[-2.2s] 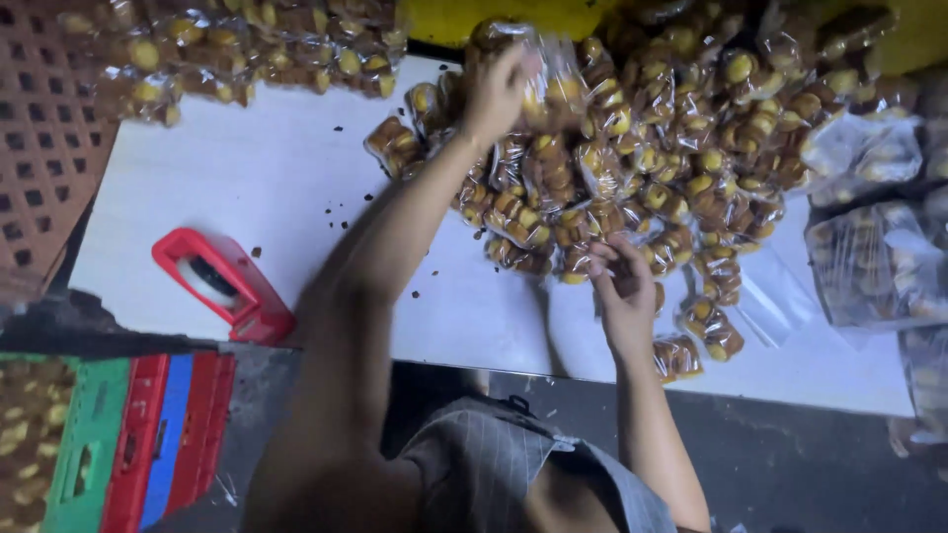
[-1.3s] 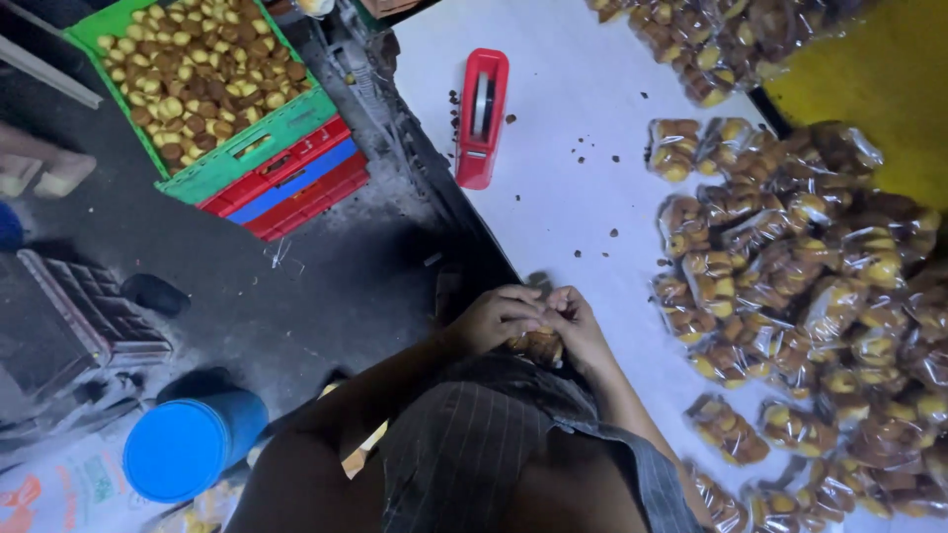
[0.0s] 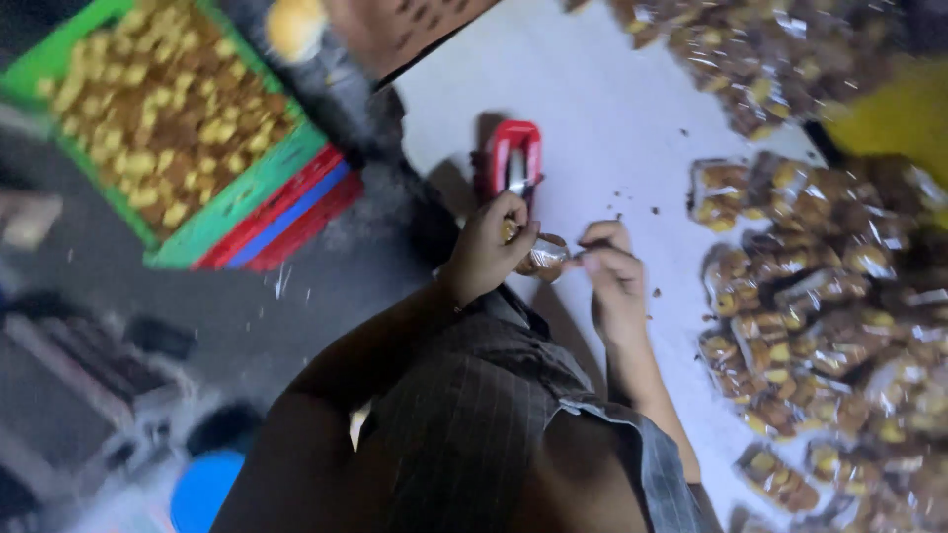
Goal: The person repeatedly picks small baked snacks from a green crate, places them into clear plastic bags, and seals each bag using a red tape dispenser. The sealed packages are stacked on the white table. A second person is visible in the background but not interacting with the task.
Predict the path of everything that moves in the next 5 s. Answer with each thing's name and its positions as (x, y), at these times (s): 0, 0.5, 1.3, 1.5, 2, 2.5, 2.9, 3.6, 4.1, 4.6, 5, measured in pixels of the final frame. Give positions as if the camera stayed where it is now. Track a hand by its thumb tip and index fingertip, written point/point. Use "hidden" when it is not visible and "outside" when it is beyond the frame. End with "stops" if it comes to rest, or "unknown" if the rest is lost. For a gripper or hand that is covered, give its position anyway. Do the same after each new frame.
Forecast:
clear bag of baked snacks: hidden (669, 293) (622, 382) (629, 419) (612, 428) (558, 387) (516, 328) (609, 309) hidden hidden hidden
clear bag of baked snacks: hidden hidden hidden hidden hidden hidden hidden hidden hidden (886, 307) (812, 350)
left hand: (535, 225)/(520, 223) (699, 188)/(708, 153) (658, 341)/(665, 331) (640, 398)/(638, 382) (628, 426)/(625, 412) (564, 379)/(552, 375) (505, 305)/(493, 304) (627, 301)/(615, 304) (537, 302)/(542, 305) (762, 320)/(807, 278) (859, 386)/(878, 358)
right hand: (585, 255)/(568, 261) (665, 303)/(686, 291) (660, 384)/(658, 377) (651, 400)/(655, 406) (620, 393)/(627, 384) (566, 364)/(569, 371) (501, 216)/(505, 220) (642, 315)/(639, 304) outside (868, 352)/(879, 271) (761, 390)/(792, 319)

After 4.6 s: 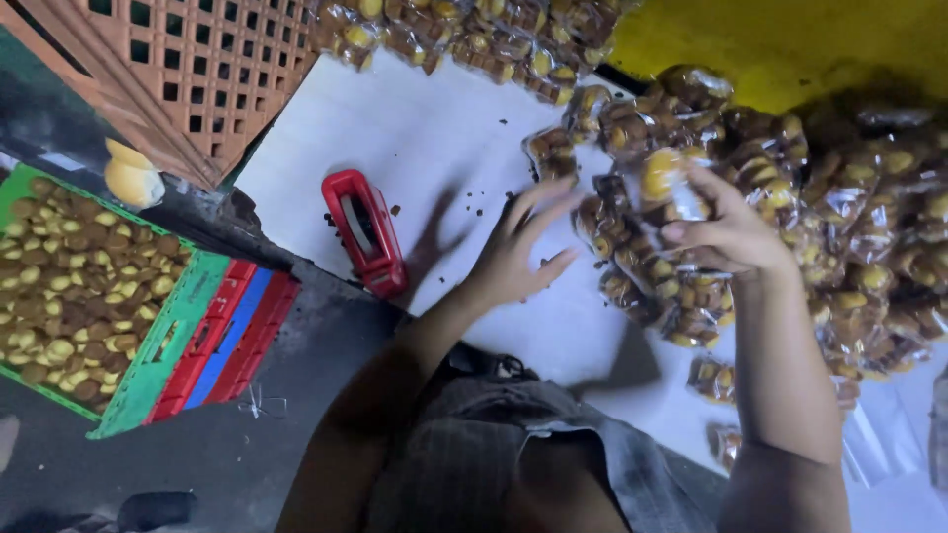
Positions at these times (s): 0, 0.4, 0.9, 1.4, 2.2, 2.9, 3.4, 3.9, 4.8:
clear bag of baked snacks: (670, 192) (630, 254) (523, 265) outside hidden hidden hidden hidden hidden
clear bag of baked snacks: hidden hidden hidden hidden (579, 366) (535, 401) (485, 390) (406, 342) hidden
left hand: (576, 247)/(580, 198) (652, 267)/(655, 237) (490, 198)/(499, 168) (389, 258)/(401, 241) (575, 335)/(572, 332) (535, 389)/(536, 375) (483, 380)/(474, 392) (390, 318)/(377, 327) (410, 236)/(416, 223)
right hand: (673, 235)/(654, 165) (627, 307)/(625, 235) (526, 293)/(505, 256) outside (590, 360)/(596, 356) (542, 367)/(541, 355) (484, 361)/(488, 366) (384, 290)/(391, 297) (666, 49)/(685, 29)

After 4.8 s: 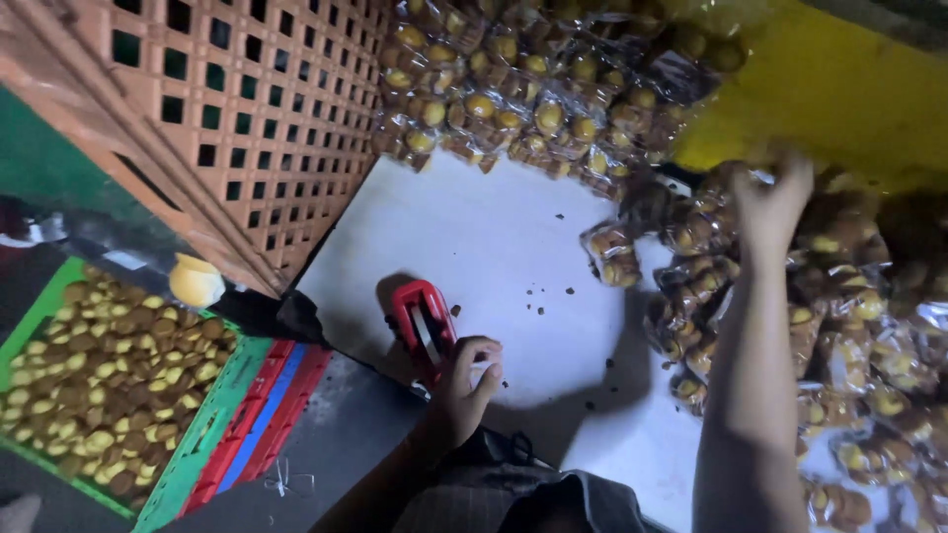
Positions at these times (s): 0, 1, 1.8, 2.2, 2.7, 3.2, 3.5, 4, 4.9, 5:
clear bag of baked snacks: hidden outside outside (518, 472) (465, 429) (533, 402) hidden hidden hidden hidden
clear bag of baked snacks: hidden hidden hidden hidden hidden hidden hidden (600, 314) outside outside
left hand: (494, 365)/(498, 349) (631, 483)/(624, 473) outside/(554, 502) (502, 460)/(492, 456) (447, 417)/(434, 420) (512, 366)/(509, 366) (472, 391)/(477, 377) (551, 400)/(525, 364) outside (606, 532)/(594, 512)
right hand: (741, 168)/(761, 151) outside (578, 530)/(574, 523) (492, 435)/(499, 403) (489, 400)/(497, 406) (524, 425)/(533, 386) (713, 167)/(738, 156) (644, 309)/(639, 302) (611, 492)/(620, 484) (602, 501)/(605, 484)

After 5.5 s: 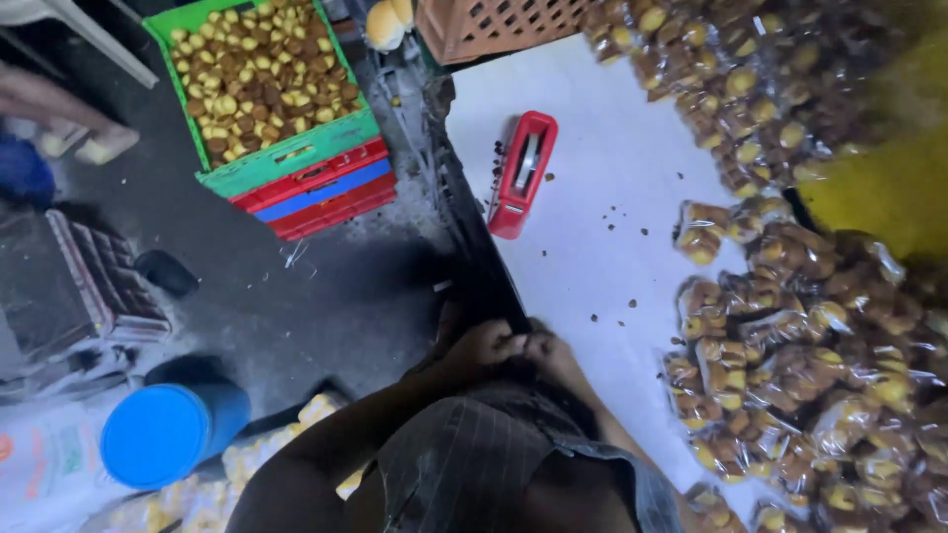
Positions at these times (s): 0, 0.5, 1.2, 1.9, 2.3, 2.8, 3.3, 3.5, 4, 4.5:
clear bag of baked snacks: (515, 363) (481, 264) (634, 243) hidden hidden hidden hidden hidden hidden hidden
clear bag of baked snacks: hidden hidden hidden (722, 219) (593, 398) (566, 409) (517, 387) (511, 346) (492, 271) (574, 239)
left hand: (525, 346)/(509, 345) (473, 239)/(470, 222) (577, 221)/(591, 201) (608, 260)/(605, 228) (593, 351)/(590, 356) (586, 411)/(585, 387) (524, 374)/(517, 351) (512, 333)/(497, 329) (487, 249)/(474, 249) (579, 205)/(588, 187)
right hand: (518, 340)/(521, 347) (506, 238)/(506, 237) (624, 238)/(628, 247) (778, 220)/(769, 229) (604, 405)/(612, 396) (601, 384)/(600, 373) (522, 369)/(521, 366) (516, 334)/(523, 343) (519, 255)/(523, 258) (550, 244)/(577, 229)

